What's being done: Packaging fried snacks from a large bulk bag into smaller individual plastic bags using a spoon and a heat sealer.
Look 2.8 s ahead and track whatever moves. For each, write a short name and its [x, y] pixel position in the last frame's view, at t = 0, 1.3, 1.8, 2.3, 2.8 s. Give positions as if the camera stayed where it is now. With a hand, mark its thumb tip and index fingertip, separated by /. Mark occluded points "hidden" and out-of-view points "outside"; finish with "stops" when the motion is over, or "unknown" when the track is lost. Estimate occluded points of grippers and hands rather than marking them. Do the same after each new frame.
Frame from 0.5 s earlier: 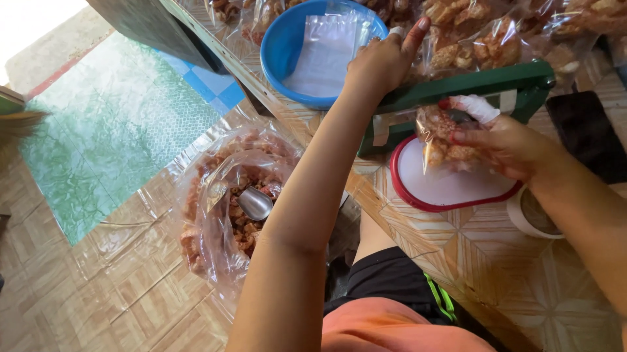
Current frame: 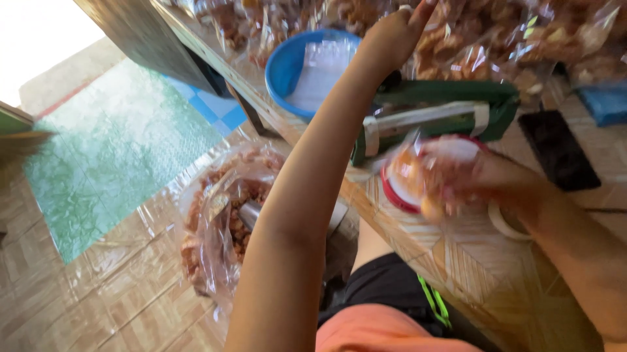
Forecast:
green heat sealer: [436, 115] [419, 121] stops
small empty clear plastic bag: hidden [323, 79] [278, 225] [255, 250] [280, 248]
left hand: [425, 7]/[415, 32] [313, 83]/[301, 46] [267, 230]/[242, 184] [264, 259]/[236, 235] [281, 264]/[275, 248]
right hand: [449, 192]/[422, 156] [381, 192]/[374, 146] [294, 216]/[285, 177] [258, 251]/[252, 217] [277, 239]/[265, 215]

